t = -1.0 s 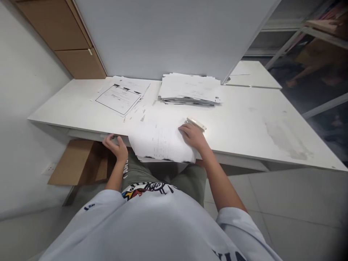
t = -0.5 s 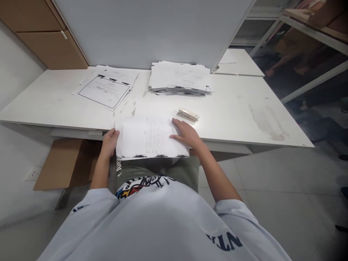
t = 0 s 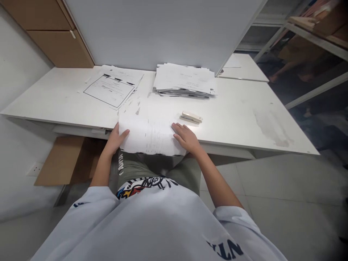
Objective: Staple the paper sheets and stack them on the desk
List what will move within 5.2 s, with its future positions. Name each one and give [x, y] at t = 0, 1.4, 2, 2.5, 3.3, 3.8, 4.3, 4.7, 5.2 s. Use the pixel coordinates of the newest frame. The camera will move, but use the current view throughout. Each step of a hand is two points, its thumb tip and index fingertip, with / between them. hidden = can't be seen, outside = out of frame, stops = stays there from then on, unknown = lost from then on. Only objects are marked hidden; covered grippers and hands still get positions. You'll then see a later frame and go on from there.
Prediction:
cream stapler: [191, 118] [191, 118] [190, 116] [197, 111] [200, 109] [194, 110] [192, 111] [191, 114] [187, 110]
white sheets with faint text and black edge marks: [152, 136] [154, 136] [154, 121] [155, 115] [156, 121] [156, 119] [156, 119] [157, 119] [152, 118]
left hand: [129, 129]/[126, 120] [128, 132]/[121, 118] [132, 114]/[126, 102] [131, 110]/[127, 100] [132, 112]/[130, 104] [132, 113]/[131, 106] [132, 112]/[129, 102] [133, 113]/[130, 103] [126, 112]/[122, 102]
right hand: [173, 134]/[170, 125] [168, 129]/[165, 119] [192, 117]/[185, 110] [199, 116]/[194, 108] [198, 115]/[192, 107] [198, 114]/[193, 107] [196, 115]/[189, 110] [195, 116]/[188, 112] [186, 116]/[183, 110]

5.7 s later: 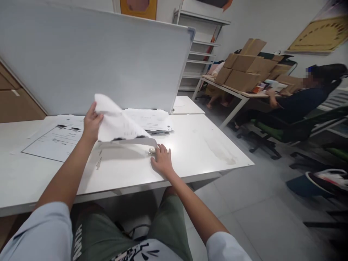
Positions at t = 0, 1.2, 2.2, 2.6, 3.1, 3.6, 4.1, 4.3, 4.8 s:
white sheets with faint text and black edge marks: [121, 125] [149, 122] [149, 122] [149, 122] [149, 119] [149, 122] stops
sheets with black rectangular border: [53, 142] [53, 142] [79, 178] [77, 180] [77, 180] [82, 175] [88, 186] [106, 171] [115, 170]
thick stack of papers: [152, 122] [152, 122] [152, 122] [144, 125] [146, 122] [147, 124] stops
left hand: [105, 111]/[94, 104] [121, 140]/[123, 131] [114, 183]/[115, 172] [118, 131]/[110, 129] [129, 128]/[121, 124] [115, 148]/[111, 141] [124, 200]/[126, 179] [130, 188]/[137, 176] [142, 178]/[144, 169]
right hand: [153, 158]/[153, 147] [154, 155]/[153, 149] [183, 134]/[186, 131] [170, 130]/[172, 128] [168, 130]/[167, 123] [173, 129]/[173, 123] [162, 146]/[159, 143] [161, 156]/[155, 149] [164, 156]/[158, 150]

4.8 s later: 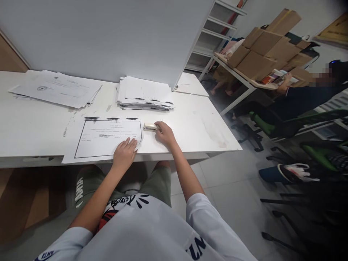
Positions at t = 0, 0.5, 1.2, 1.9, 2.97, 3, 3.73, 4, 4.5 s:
cream stapler: [152, 127] [152, 129] [152, 129] [152, 130] [151, 130] [151, 130] [148, 134] [146, 134] [148, 128]
sheets with black rectangular border: [108, 138] [108, 138] [112, 137] [113, 137] [111, 135] [111, 135] [118, 138] [117, 138] [76, 153]
left hand: [135, 149]/[137, 142] [137, 150]/[138, 142] [140, 154]/[141, 145] [141, 150]/[144, 139] [145, 148]/[141, 134] [145, 149]/[142, 134] [147, 157]/[152, 149] [141, 155]/[151, 147] [86, 151]/[86, 147]
right hand: [159, 132]/[153, 125] [160, 132]/[154, 127] [158, 133]/[152, 127] [158, 134]/[151, 128] [158, 134]/[151, 128] [158, 134]/[151, 128] [151, 134]/[147, 135] [148, 132]/[146, 135] [150, 131]/[149, 121]

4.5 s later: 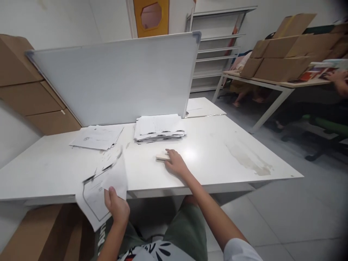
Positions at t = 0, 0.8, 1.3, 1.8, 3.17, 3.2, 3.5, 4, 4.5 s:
sheets with black rectangular border: [103, 188] [159, 122] [160, 127] stops
sheets with round stamp and QR code: [97, 137] [97, 137] [97, 137] [85, 151] [125, 183] [125, 184] [119, 188] [130, 188] [129, 179]
sheets with printed tables: hidden hidden hidden hidden hidden hidden hidden [85, 174] [65, 175]
left hand: [110, 186]/[111, 182] [177, 127]/[178, 127] [133, 132]/[131, 126] [102, 156]/[98, 157] [110, 177]/[111, 167] [105, 175]/[105, 165] [103, 173]/[103, 164] [71, 175]/[69, 169] [123, 208]/[124, 192]
right hand: [167, 161]/[164, 151] [168, 158]/[164, 152] [169, 159]/[166, 155] [169, 160]/[169, 157] [163, 164]/[162, 156] [159, 167]/[158, 158] [134, 189]/[135, 176] [148, 190]/[148, 175] [152, 173]/[161, 162]

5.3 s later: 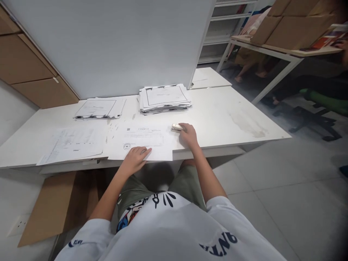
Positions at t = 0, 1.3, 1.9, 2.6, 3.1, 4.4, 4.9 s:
cream stapler: [179, 128] [184, 128] [184, 137] stops
sheets with round stamp and QR code: [141, 141] [150, 141] [146, 154] [141, 131] [138, 149] [146, 163] [146, 165]
left hand: [144, 158]/[151, 151] [154, 157]/[166, 155] [132, 169]/[130, 155] [118, 143]/[111, 140] [116, 156]/[114, 153] [129, 168]/[128, 164] [129, 169]/[128, 167]
right hand: [183, 133]/[178, 125] [186, 131]/[187, 124] [167, 150]/[164, 144] [169, 132]/[168, 128] [171, 141]/[169, 132] [188, 146]/[186, 144] [176, 157]/[176, 153]

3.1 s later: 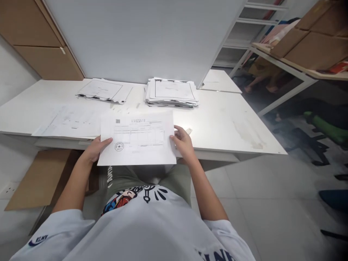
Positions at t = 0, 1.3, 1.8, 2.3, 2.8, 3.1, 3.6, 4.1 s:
cream stapler: [188, 132] [188, 132] [188, 132] [188, 132] [188, 132] [188, 132] [184, 134] [180, 131]
sheets with round stamp and QR code: [137, 138] [142, 153] [142, 156] [145, 156] [149, 160] [155, 154] [150, 152] [140, 95]
left hand: [114, 141]/[112, 138] [125, 154]/[124, 151] [124, 155]/[123, 154] [125, 158]/[125, 155] [125, 161]/[125, 159] [140, 158]/[137, 152] [135, 152]/[133, 149] [113, 93]/[112, 87]
right hand: [172, 136]/[171, 127] [187, 144]/[185, 142] [173, 152]/[173, 149] [178, 152]/[177, 150] [184, 150]/[182, 151] [193, 138]/[190, 132] [176, 138]/[173, 138] [175, 129]/[178, 132]

